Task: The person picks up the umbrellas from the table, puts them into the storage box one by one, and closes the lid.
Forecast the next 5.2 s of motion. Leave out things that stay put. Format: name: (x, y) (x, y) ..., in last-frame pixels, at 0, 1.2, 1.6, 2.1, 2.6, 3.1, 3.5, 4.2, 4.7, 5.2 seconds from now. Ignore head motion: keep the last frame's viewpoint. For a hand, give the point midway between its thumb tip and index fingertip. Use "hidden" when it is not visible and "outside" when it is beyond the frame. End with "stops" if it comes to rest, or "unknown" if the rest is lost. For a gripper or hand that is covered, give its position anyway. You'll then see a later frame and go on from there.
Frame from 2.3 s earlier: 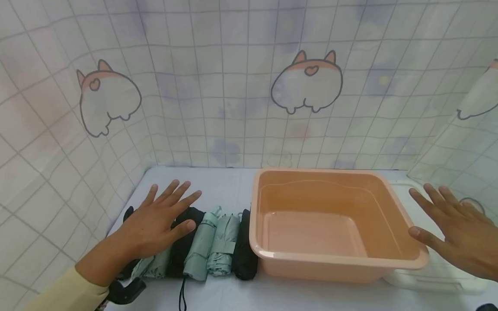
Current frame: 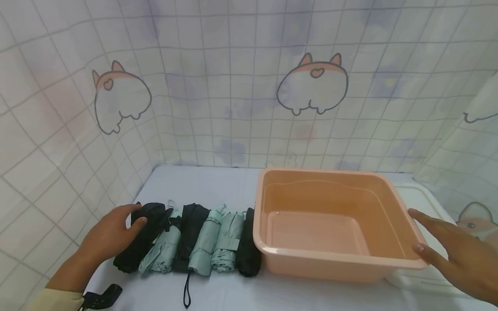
loosely folded black umbrella: (143, 237) (144, 236) (144, 236) (143, 236) (140, 233) (139, 224) (144, 218) (161, 207) (172, 205) (185, 202)
left hand: (148, 211) (146, 219) (148, 222) (145, 221) (140, 219) (136, 211) (138, 206) (154, 197) (165, 195) (176, 192)

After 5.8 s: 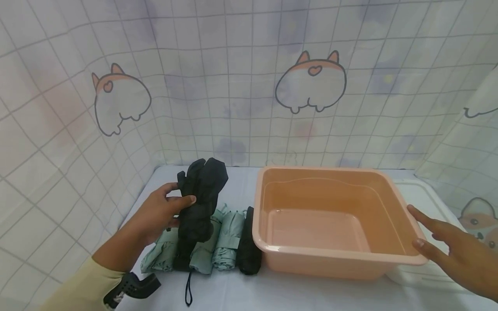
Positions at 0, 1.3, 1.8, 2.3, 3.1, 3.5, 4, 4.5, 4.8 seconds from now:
loosely folded black umbrella: (201, 199) (224, 193) (232, 191) (240, 192) (252, 192) (255, 192) (259, 193) (300, 224) (300, 224)
left hand: (190, 189) (211, 182) (218, 180) (228, 181) (238, 180) (240, 180) (243, 180) (240, 186) (230, 189)

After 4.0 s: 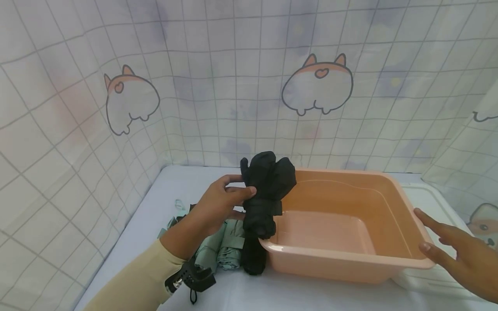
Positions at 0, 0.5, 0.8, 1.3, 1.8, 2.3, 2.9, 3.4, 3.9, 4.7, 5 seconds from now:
loosely folded black umbrella: (265, 194) (305, 225) stops
left hand: (250, 181) (246, 186) (237, 189) (220, 195) (204, 199) (186, 203) (168, 211) (159, 213) (155, 214) (159, 224) (161, 229)

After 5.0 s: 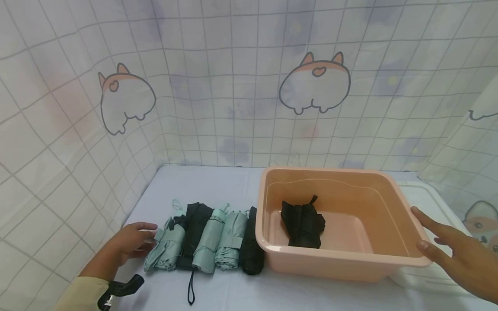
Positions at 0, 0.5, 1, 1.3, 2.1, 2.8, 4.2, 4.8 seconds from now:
mint umbrella with black patch: (168, 244) (169, 245) (170, 244) (171, 242) (170, 238) (169, 225) (202, 215) (215, 211)
left hand: (159, 229) (167, 233) (170, 233) (171, 232) (168, 228) (165, 215) (196, 202) (208, 197)

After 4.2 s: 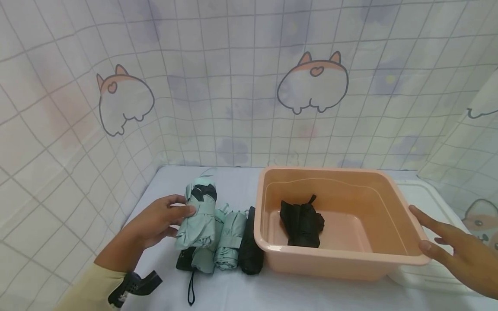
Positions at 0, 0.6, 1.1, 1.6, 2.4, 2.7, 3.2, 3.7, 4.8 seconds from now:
mint umbrella with black patch: (198, 214) (210, 209) (222, 206) (233, 204) (247, 203) (252, 202) (259, 202) (262, 204) (283, 228)
left hand: (195, 202) (207, 197) (217, 193) (227, 191) (241, 190) (245, 190) (251, 190) (255, 191) (230, 198)

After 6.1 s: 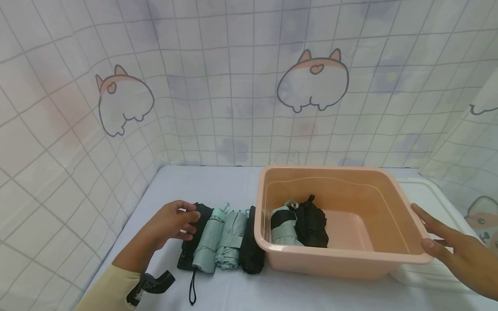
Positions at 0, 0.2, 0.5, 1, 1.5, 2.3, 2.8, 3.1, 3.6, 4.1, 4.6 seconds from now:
black umbrella with wrist strap: (194, 238) (194, 238) (194, 238) (194, 238) (192, 236) (192, 236) (192, 236) (191, 236) (185, 226) (191, 219) (200, 213)
left hand: (199, 211) (196, 212) (192, 215) (188, 221) (191, 223) (194, 224) (194, 225) (191, 224) (185, 215) (189, 207) (197, 196)

